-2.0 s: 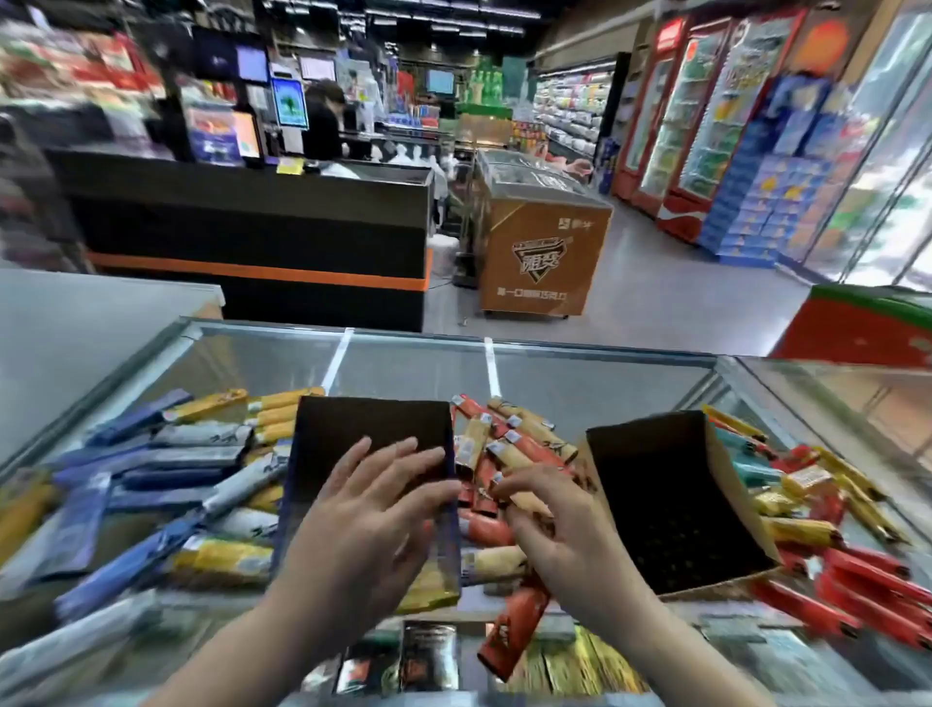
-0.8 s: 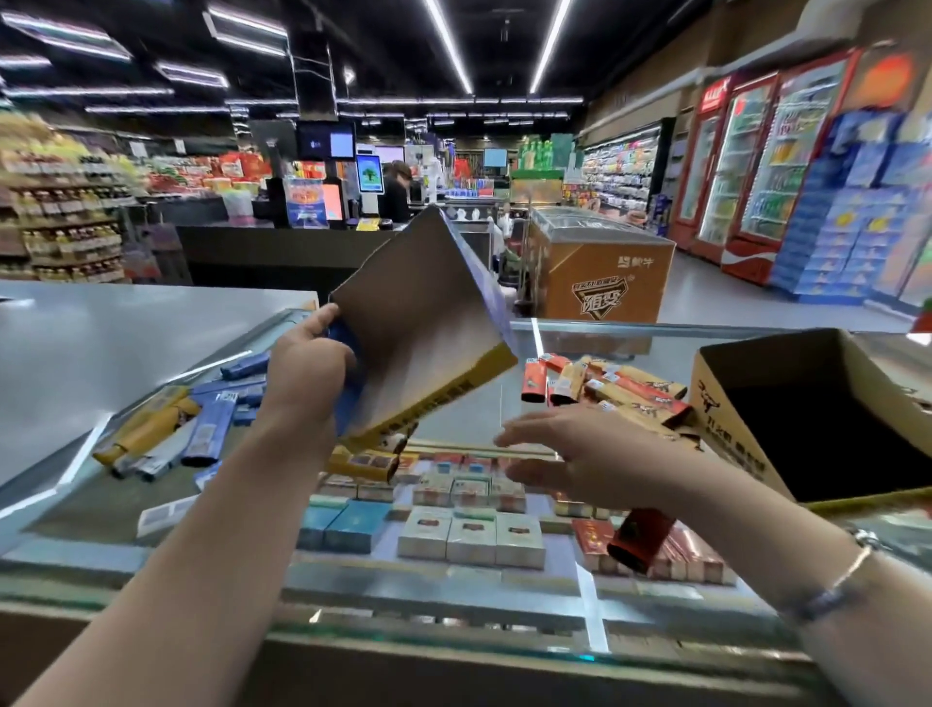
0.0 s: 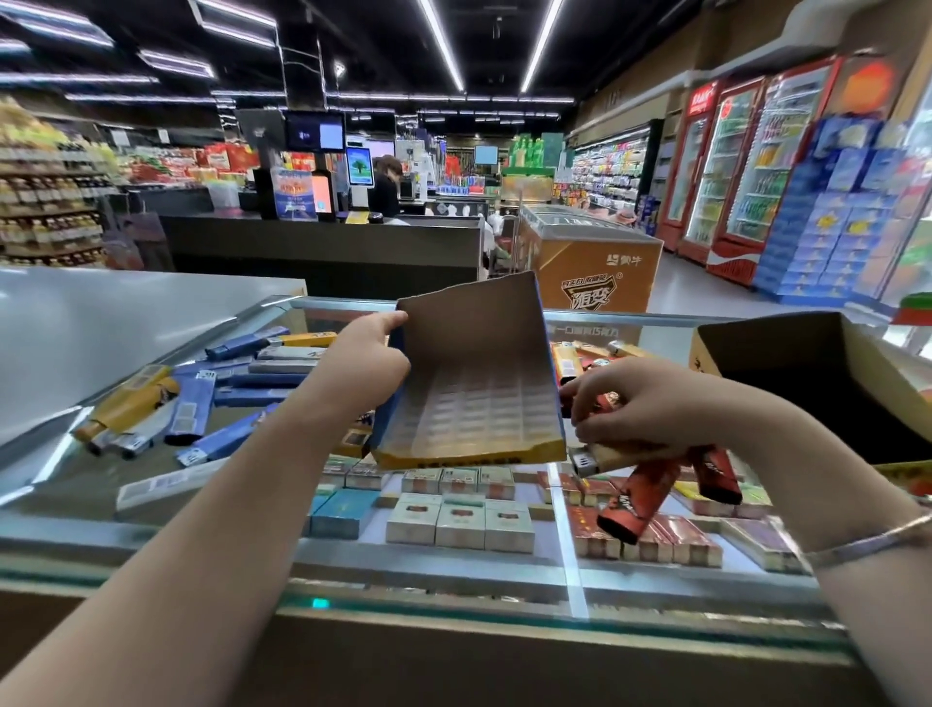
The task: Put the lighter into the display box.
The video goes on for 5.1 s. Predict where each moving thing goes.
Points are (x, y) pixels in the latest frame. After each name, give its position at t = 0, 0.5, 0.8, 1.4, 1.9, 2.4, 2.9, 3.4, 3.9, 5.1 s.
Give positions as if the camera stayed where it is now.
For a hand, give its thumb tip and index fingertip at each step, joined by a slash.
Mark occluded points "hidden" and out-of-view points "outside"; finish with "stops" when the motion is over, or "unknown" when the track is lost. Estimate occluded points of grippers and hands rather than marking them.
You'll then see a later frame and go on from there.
blue and yellow display box: (472, 379) (472, 401) (468, 395) (475, 394) (473, 394) (473, 393) (503, 401) (503, 401) (503, 401) (507, 408)
red lighter: hidden hidden hidden hidden hidden (566, 373) (577, 307) (501, 331) (445, 341) (438, 352)
red lighter: hidden hidden hidden hidden hidden hidden (608, 355) (574, 375) (617, 374) hidden
gold lighter: hidden hidden hidden hidden hidden hidden (619, 303) (577, 315) (610, 311) (588, 323)
left hand: (391, 365)/(404, 303) (407, 365)/(419, 299) (403, 358)/(398, 291) (410, 356)/(412, 309) (408, 354)/(407, 306) (406, 354)/(405, 307) (436, 348)/(419, 283) (465, 295)/(472, 277) (446, 313)/(456, 295) (440, 316)/(454, 294)
right hand: (565, 432)/(569, 433) (559, 359)/(570, 344) (543, 393)/(544, 377) (612, 353)/(595, 329) (546, 400)/(560, 372) (563, 414)/(573, 380) (559, 319)/(564, 307) (515, 323)/(526, 333) (561, 324)/(567, 326) (560, 346)/(567, 340)

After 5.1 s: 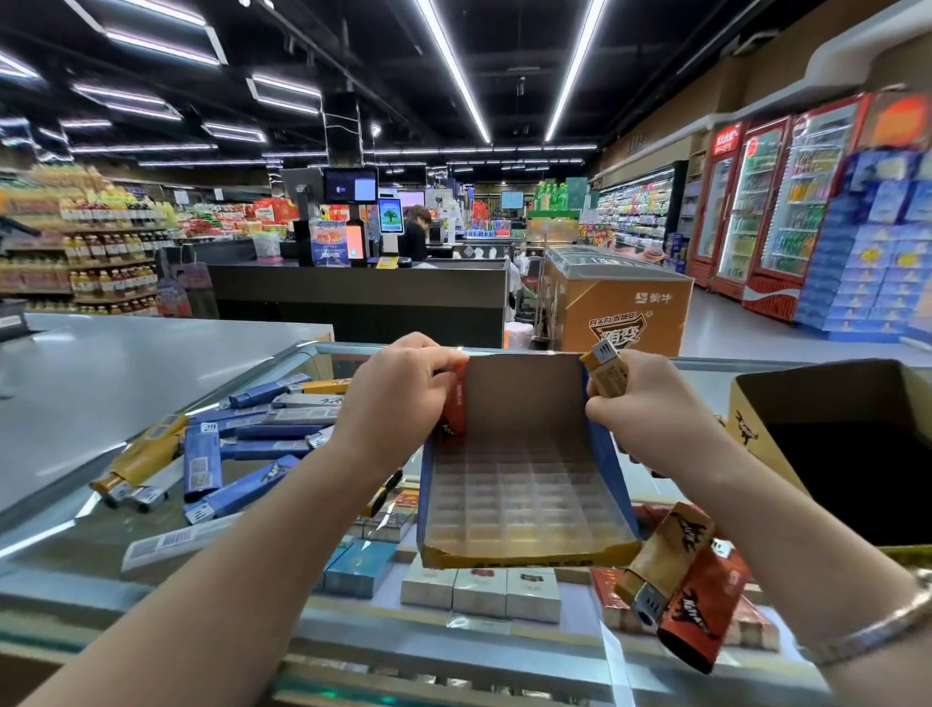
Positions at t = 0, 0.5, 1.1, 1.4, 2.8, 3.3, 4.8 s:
red lighter: hidden (584, 416) (485, 379) (464, 405) hidden (453, 407) (453, 407)
gold lighter: (609, 373) (595, 391) (622, 350) (601, 374) (532, 390) (487, 398) (479, 405)
left hand: (455, 366)/(469, 343) (557, 381)/(563, 353) (476, 353)/(486, 337) (463, 372)/(474, 353) (518, 388)/(530, 365) (486, 379)/(489, 365) (467, 386)/(496, 346)
right hand: (581, 396)/(587, 391) (558, 434)/(535, 412) (570, 369)/(563, 351) (568, 393)/(564, 377) (537, 419)/(503, 384) (569, 416)/(558, 347) (588, 362)/(584, 329)

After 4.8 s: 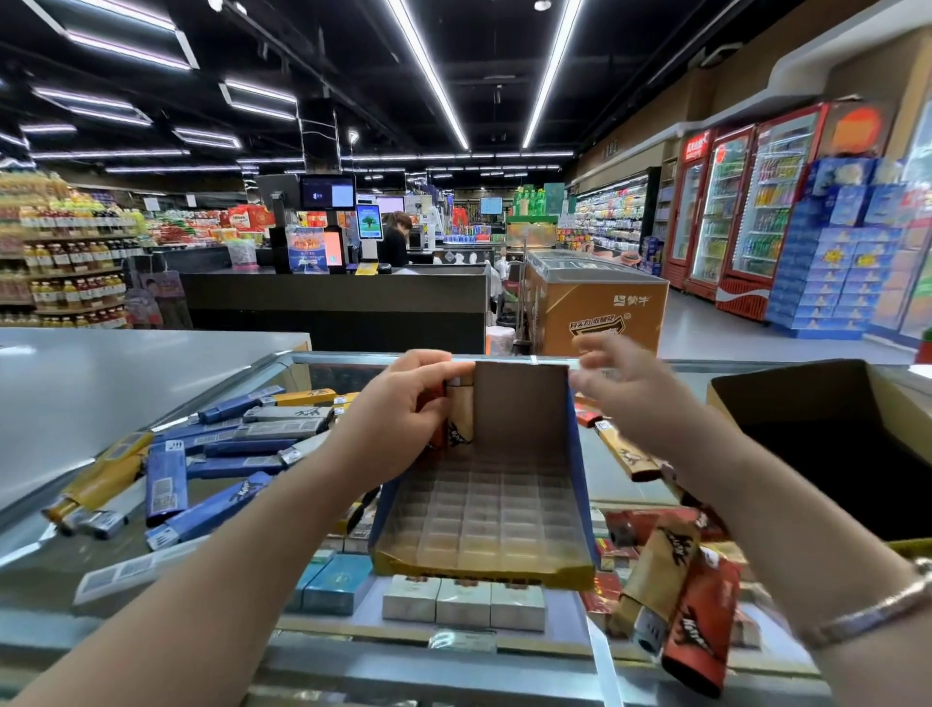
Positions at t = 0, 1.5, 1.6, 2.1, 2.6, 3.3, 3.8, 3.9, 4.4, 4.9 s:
gold lighter: hidden hidden hidden (526, 432) (468, 391) (454, 420) (454, 416) (455, 416) (460, 422) hidden
gold lighter: hidden (620, 392) (629, 378) (563, 368) (618, 360) (597, 397) (590, 404) (592, 403) (545, 398) (540, 427)
red lighter: hidden (630, 370) (640, 352) (597, 330) (655, 317) (608, 352) (598, 360) (603, 356) (565, 349) (538, 373)
gold lighter: hidden (643, 448) (651, 449) (571, 446) (624, 426) (629, 463) (628, 472) (627, 470) (610, 464) (612, 482)
left hand: (446, 397)/(474, 356) (456, 405)/(472, 357) (457, 406)/(473, 357) (544, 431)/(536, 362) (474, 383)/(489, 371) (465, 393)/(465, 382) (431, 394)/(465, 359) (431, 399)/(465, 357) (484, 375)/(497, 336) (490, 417)/(512, 393)
right hand: (567, 370)/(562, 337) (606, 423)/(615, 384) (605, 401)/(611, 370) (524, 367)/(537, 346) (584, 358)/(591, 327) (560, 390)/(565, 370) (552, 406)/(559, 378) (556, 397)/(562, 373) (529, 394)/(519, 375) (512, 404)/(504, 411)

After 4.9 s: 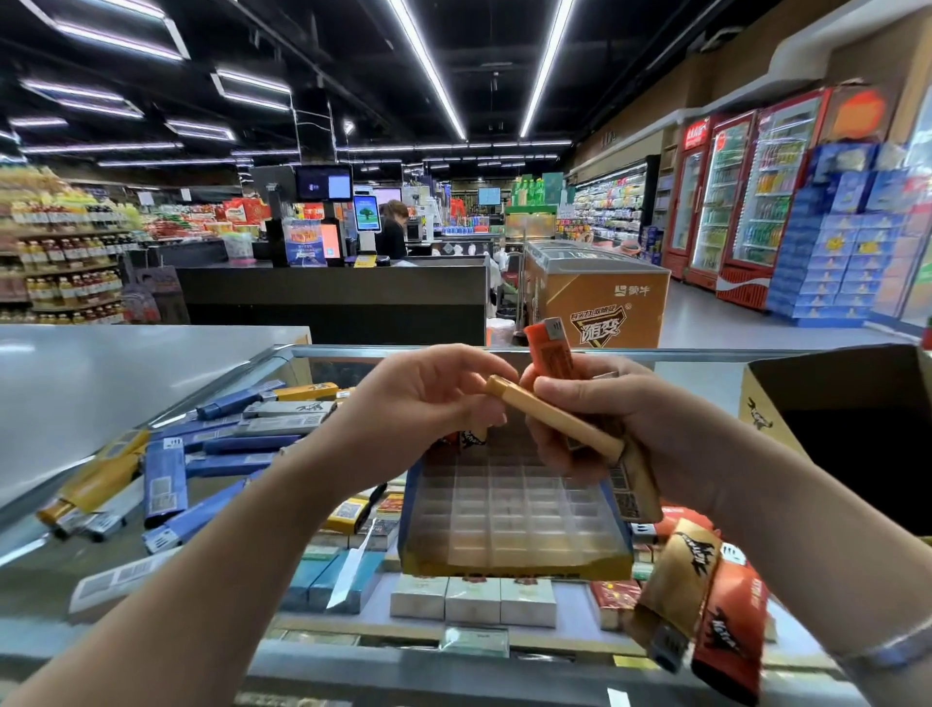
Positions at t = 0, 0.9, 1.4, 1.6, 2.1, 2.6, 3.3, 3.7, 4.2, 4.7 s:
gold lighter: (556, 417) (469, 409) (472, 409) (471, 408) (473, 410) (473, 410) (471, 415) (473, 414) (481, 420) (481, 420)
red lighter: (553, 360) (621, 363) (604, 370) (603, 369) (602, 369) (600, 369) (599, 368) (623, 324) (527, 394) (482, 373)
gold lighter: (633, 474) (658, 464) (656, 471) (654, 472) (653, 472) (652, 473) hidden hidden hidden hidden
left hand: (502, 407)/(526, 382) (459, 370)/(473, 343) (466, 375)/(475, 346) (466, 374)/(472, 345) (465, 377)/(467, 352) (466, 374)/(469, 350) (468, 386)/(471, 363) (463, 392)/(476, 347) (514, 384)/(523, 350) (457, 343)/(460, 338)
right hand: (527, 393)/(518, 400) (571, 370)/(584, 363) (566, 399)/(573, 380) (565, 396)/(572, 379) (566, 398)/(573, 381) (562, 398)/(570, 382) (565, 399)/(571, 383) (575, 339)/(593, 340) (490, 428)/(496, 377) (515, 380)/(515, 388)

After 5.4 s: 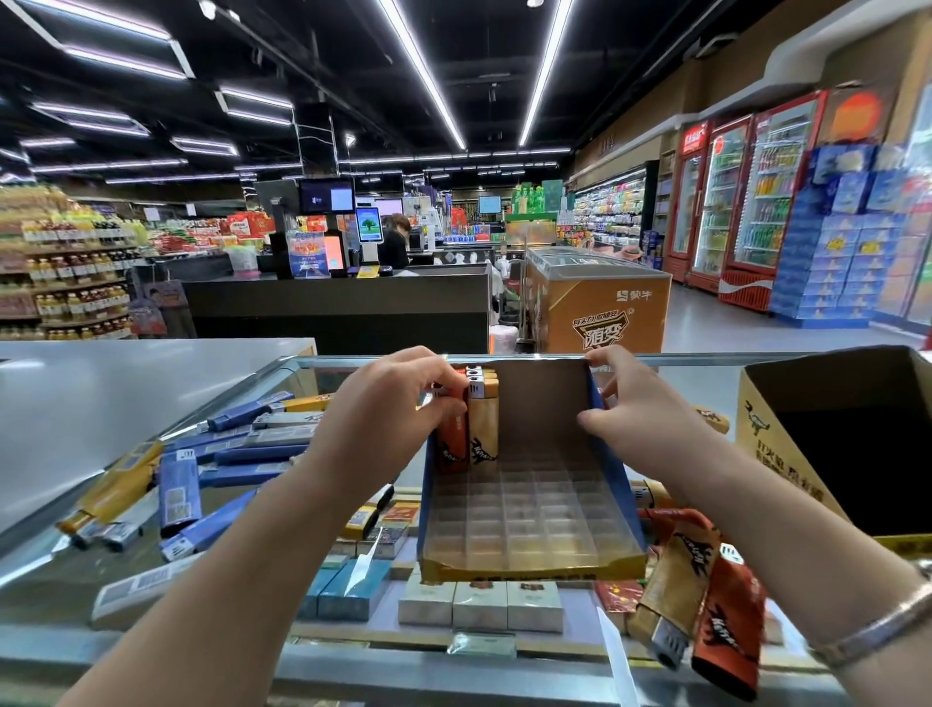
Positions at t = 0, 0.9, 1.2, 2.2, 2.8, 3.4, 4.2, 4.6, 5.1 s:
blue and yellow display box: (527, 472) (529, 478) (529, 478) (526, 474) (526, 474) (506, 467) (503, 465) stops
gold lighter: hidden (602, 410) (557, 404) (483, 422) (478, 423) (469, 421) stops
gold lighter: (674, 589) (674, 589) (674, 589) (674, 589) (674, 589) (674, 589) (647, 586) (667, 471) (723, 570)
red lighter: (730, 622) (730, 622) (730, 622) (730, 622) (730, 622) (730, 622) (730, 622) (730, 622) (743, 640)
left hand: (462, 399)/(470, 382) (579, 454)/(561, 436) (559, 448)/(565, 414) (489, 407)/(503, 377) (478, 399)/(473, 371) (476, 402)/(485, 381) (475, 402)/(482, 371) stops
right hand: (574, 406)/(571, 348) (597, 304)/(581, 329) (582, 308)/(549, 359) (556, 384)/(565, 351) (561, 380)/(566, 350) (562, 415)/(553, 357) (648, 627)/(613, 591) (651, 521)/(633, 513) (733, 680)/(689, 618)

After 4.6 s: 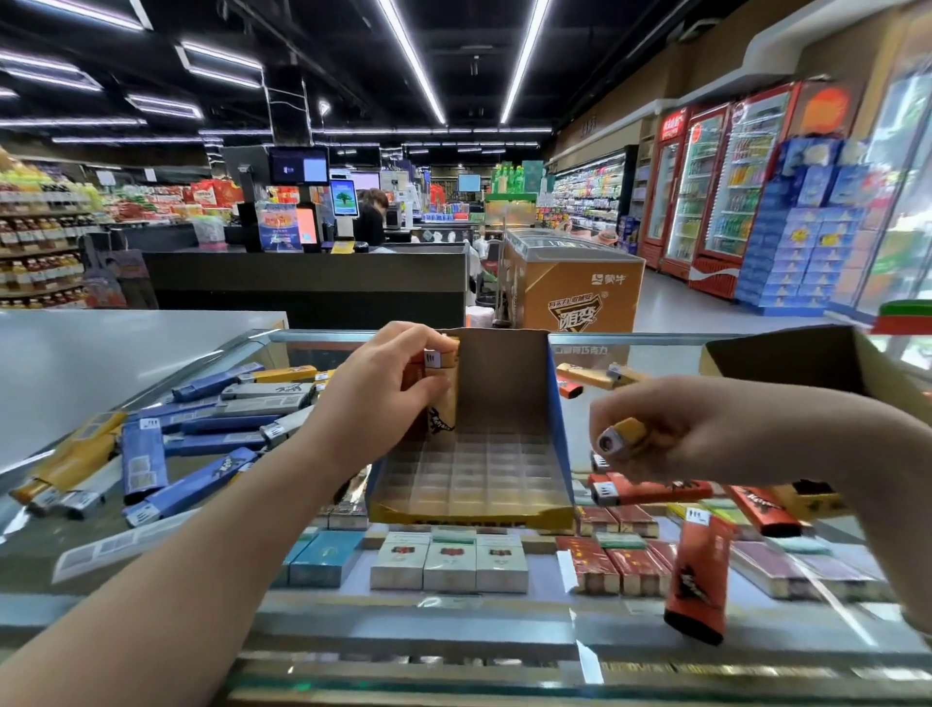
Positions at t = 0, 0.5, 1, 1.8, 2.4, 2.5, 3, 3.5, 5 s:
blue and yellow display box: (475, 430) (472, 428) (472, 427) (475, 428) (532, 450) (547, 457) (555, 461) (555, 461) (560, 454)
gold lighter: (629, 436) (677, 527) (643, 440) (620, 424) (638, 285) (586, 288) (553, 352) (632, 309) (636, 317)
red lighter: (699, 574) (689, 582) (652, 467) (618, 451) (622, 321) (568, 336) (561, 408) (616, 358) (607, 367)
red lighter: (650, 490) (650, 490) (640, 494) (615, 469) (586, 307) (533, 307) (514, 383) (452, 354) (475, 399)
left hand: (446, 373)/(453, 341) (448, 371)/(453, 342) (445, 371)/(451, 339) (445, 373)/(453, 342) (498, 391)/(505, 351) (520, 395)/(522, 355) (510, 359)/(510, 342) (434, 314)/(446, 318) (480, 365)/(480, 346)
right hand: (612, 482)/(596, 474) (679, 621)/(642, 568) (642, 504)/(625, 469) (597, 483)/(598, 452) (558, 329)/(564, 291) (512, 333)/(521, 297) (505, 420)/(498, 379) (559, 338)/(565, 320) (570, 331)/(586, 320)

